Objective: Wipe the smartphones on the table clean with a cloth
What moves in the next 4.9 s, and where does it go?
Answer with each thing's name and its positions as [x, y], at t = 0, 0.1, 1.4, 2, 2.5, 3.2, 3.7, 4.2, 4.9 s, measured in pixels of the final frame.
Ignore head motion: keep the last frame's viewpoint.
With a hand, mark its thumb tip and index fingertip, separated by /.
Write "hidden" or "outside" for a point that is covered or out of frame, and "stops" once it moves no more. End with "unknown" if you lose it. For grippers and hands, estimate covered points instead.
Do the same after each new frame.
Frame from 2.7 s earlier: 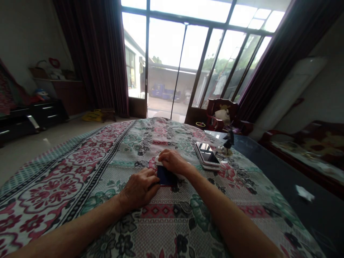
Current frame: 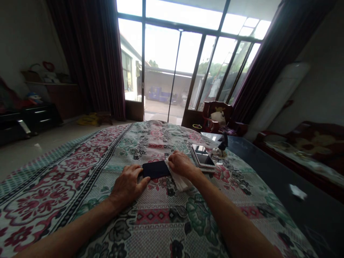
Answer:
dark blue smartphone: [155, 170] [156, 170] [154, 171] [156, 169] [160, 168] [162, 167] [165, 174] [165, 172] [158, 173]
white cloth: [180, 180] [179, 180] [159, 178] [152, 167] [147, 168] [171, 170] [175, 176] [149, 168] [172, 168]
left hand: [148, 177]/[145, 171] [148, 176]/[146, 171] [145, 178]/[146, 172] [144, 176]/[145, 171] [143, 176]/[142, 161] [143, 176]/[143, 160] [143, 177]/[145, 162] stops
right hand: [171, 162]/[171, 166] [169, 162]/[169, 166] [165, 174]/[157, 180] [154, 166]/[149, 168] [150, 170]/[141, 167] [150, 170]/[145, 168] [153, 172]/[149, 169] [153, 173]/[147, 169] [174, 167]/[169, 164]

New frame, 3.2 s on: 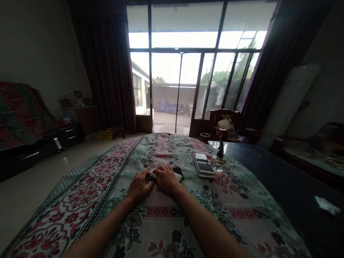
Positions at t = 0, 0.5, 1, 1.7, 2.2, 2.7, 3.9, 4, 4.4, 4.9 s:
dark blue smartphone: [167, 173] [169, 179] [169, 178] [164, 178] [164, 178] [170, 180] [168, 179] stops
white cloth: [175, 176] [177, 181] [156, 174] [175, 174] [185, 184] [179, 182] [181, 178] [179, 177] [182, 181] [167, 176]
right hand: [156, 176]/[153, 174] [159, 177]/[156, 175] [159, 178]/[154, 175] [177, 173]/[173, 171] [166, 177]/[162, 175] [161, 176]/[155, 175] [184, 179]/[179, 173] [182, 179]/[176, 173] [163, 177]/[158, 174] [170, 177]/[165, 175]

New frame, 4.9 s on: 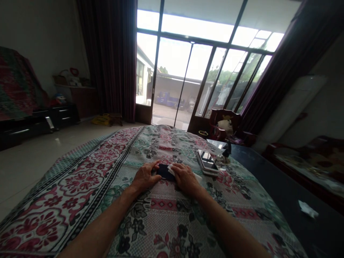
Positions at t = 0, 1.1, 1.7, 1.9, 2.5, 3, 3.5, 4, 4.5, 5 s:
white cloth: [172, 170] [167, 173] [182, 175] [182, 173] [174, 172] [182, 173] [167, 173] [182, 174] [183, 174] [185, 174]
left hand: [159, 176]/[160, 160] [159, 176]/[160, 159] [159, 175]/[160, 170] [158, 175]/[159, 171] [156, 174]/[159, 170] [156, 173]/[160, 172] [157, 174]/[159, 172] [158, 174]/[159, 168] stops
right hand: [175, 171]/[169, 168] [171, 178]/[163, 173] [188, 184]/[178, 176] [188, 182]/[178, 173] [178, 179]/[170, 175] [163, 170]/[156, 167] [170, 178]/[162, 174] [185, 179]/[177, 173] [187, 179]/[179, 172] [188, 178]/[181, 171]

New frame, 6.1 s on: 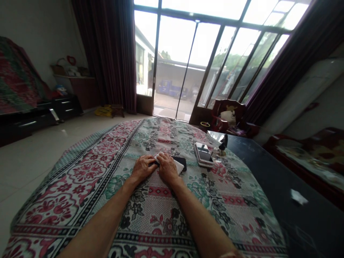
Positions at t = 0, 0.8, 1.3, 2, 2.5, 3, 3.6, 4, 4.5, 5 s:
dark blue smartphone: [172, 163] [169, 162] [169, 161] [171, 162] [168, 161] [168, 164] [164, 167] [166, 170] [165, 166] [165, 166]
white cloth: [177, 167] [180, 163] [184, 168] [162, 165] [178, 161] [179, 183] [173, 174] [165, 164] [162, 174] [163, 169]
right hand: [160, 162]/[155, 158] [183, 168]/[177, 161] [169, 163]/[163, 158] [165, 171]/[157, 166] [182, 164]/[175, 160] [178, 168]/[176, 165] [172, 161]/[166, 158] [162, 156]/[158, 157] [166, 176]/[159, 174] [169, 170]/[162, 172]

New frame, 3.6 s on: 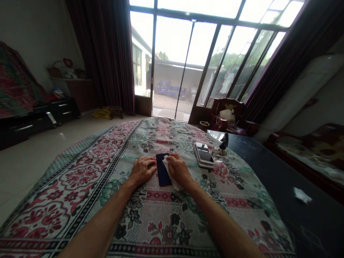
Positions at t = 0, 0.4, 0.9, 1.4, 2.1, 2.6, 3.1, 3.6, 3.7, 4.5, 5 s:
white cloth: [172, 176] [164, 166] [161, 177] [162, 171] [163, 168] [162, 185] [165, 182] [175, 190] [177, 180] [166, 157] [169, 172]
left hand: [155, 167]/[157, 163] [152, 164]/[156, 163] [151, 164]/[156, 164] [152, 164]/[156, 163] [153, 165]/[158, 163] [152, 165]/[157, 162] [155, 167]/[159, 163] [157, 168]/[161, 164] [159, 169]/[161, 165] [163, 185]/[161, 163] [158, 185]/[160, 165]
right hand: [171, 162]/[165, 159] [160, 157]/[156, 159] [164, 179]/[157, 177] [168, 172]/[160, 175] [166, 173]/[159, 171] [169, 190]/[163, 193] [171, 187]/[167, 187] [171, 180]/[166, 180] [174, 169]/[169, 168] [169, 160]/[162, 158] [172, 180]/[164, 179]

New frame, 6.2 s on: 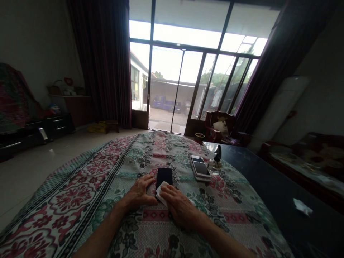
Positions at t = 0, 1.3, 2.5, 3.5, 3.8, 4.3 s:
white cloth: [162, 192] [159, 188] [176, 194] stops
left hand: [155, 202]/[157, 180] [155, 199]/[155, 177] [154, 184]/[160, 178] unknown
right hand: [167, 202]/[157, 196] [164, 198]/[155, 191] [184, 194]/[174, 194] [177, 185]/[170, 184] stops

